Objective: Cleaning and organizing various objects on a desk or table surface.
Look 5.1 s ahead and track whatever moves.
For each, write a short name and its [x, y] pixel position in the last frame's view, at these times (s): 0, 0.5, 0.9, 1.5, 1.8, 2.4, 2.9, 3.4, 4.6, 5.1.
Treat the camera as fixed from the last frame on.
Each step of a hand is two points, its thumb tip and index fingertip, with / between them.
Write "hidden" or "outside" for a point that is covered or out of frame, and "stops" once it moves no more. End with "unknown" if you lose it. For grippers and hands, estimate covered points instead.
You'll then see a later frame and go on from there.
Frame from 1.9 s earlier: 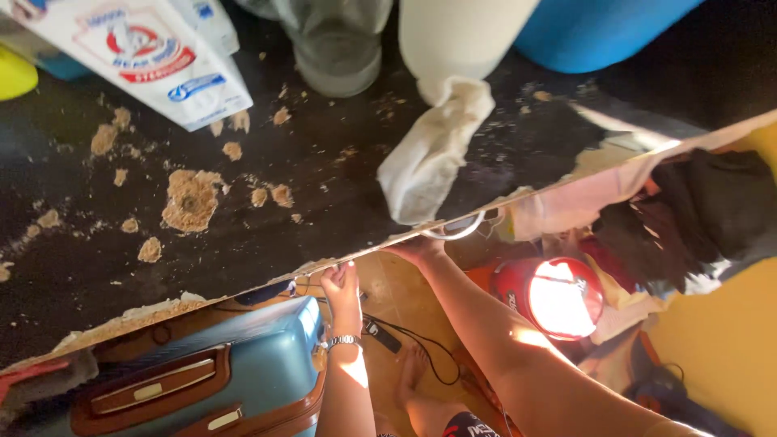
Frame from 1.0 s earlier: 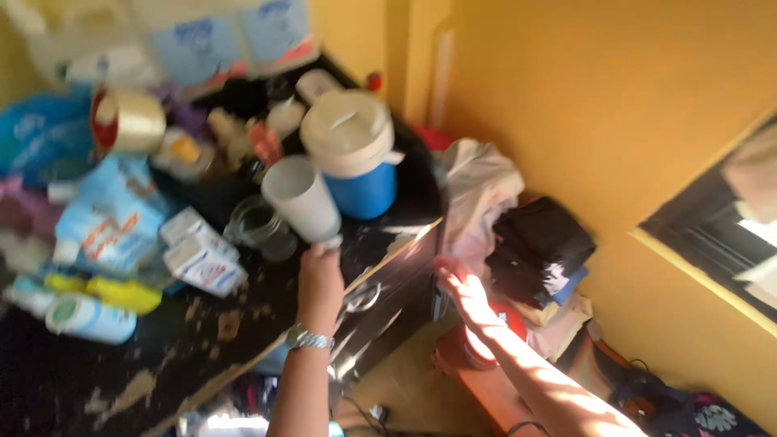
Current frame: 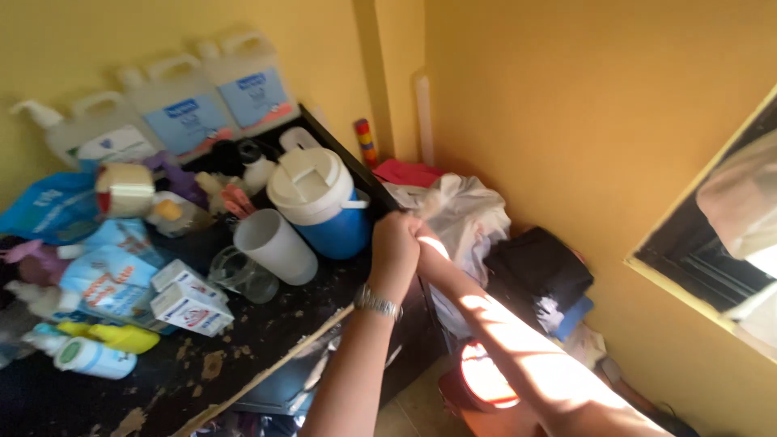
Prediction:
small white cloth: [389, 171] [371, 168] [334, 138] [356, 227] [369, 238] stops
round red tin: [483, 378] [483, 378] [483, 378] [483, 378] [483, 378] [492, 353] [501, 362] [386, 424] outside hidden
left hand: [412, 221]/[410, 224] [354, 252]/[347, 226] [347, 274]/[346, 256] [349, 286]/[344, 264] [379, 288]/[376, 267] [467, 351]/[463, 331] [469, 361]/[463, 344] outside/[320, 420] outside outside
right hand: [399, 243]/[401, 225] [376, 179]/[372, 169] [327, 148]/[327, 143] [359, 256]/[350, 235] [393, 271]/[388, 249] [522, 374]/[534, 371] [528, 374]/[527, 362] outside/[426, 400] outside outside/[32, 414]

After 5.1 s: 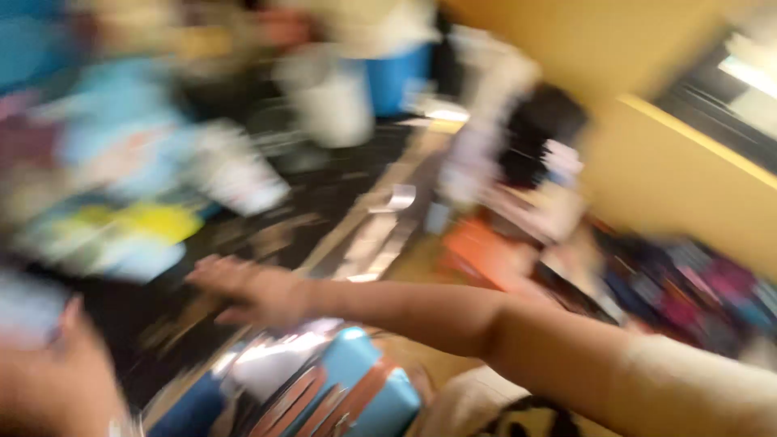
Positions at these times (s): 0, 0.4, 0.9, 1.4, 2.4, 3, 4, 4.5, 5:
black laptop: outside outside outside outside outside [765, 334] [728, 278] [632, 332] [594, 306]
left hand: [90, 314]/[10, 326] [485, 290]/[491, 265] [628, 291]/[637, 275] [683, 331]/[705, 315] outside outside outside/[756, 288] outside/[725, 370] [712, 399]/[655, 365]
right hand: [232, 324]/[201, 276] [501, 272]/[499, 237] [635, 296]/[637, 281] outside outside outside outside [737, 238]/[701, 253] [731, 303]/[692, 298]

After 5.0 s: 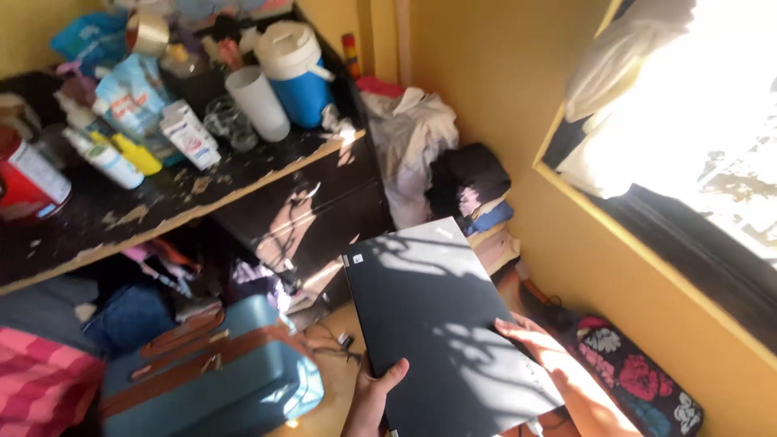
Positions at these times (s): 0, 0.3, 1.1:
black laptop: [447, 330] [471, 258] [463, 147]
left hand: [403, 359]/[393, 337] [429, 277]/[432, 270] [421, 196]/[429, 193]
right hand: [498, 324]/[483, 320] [592, 253]/[546, 260] [526, 198]/[520, 202]

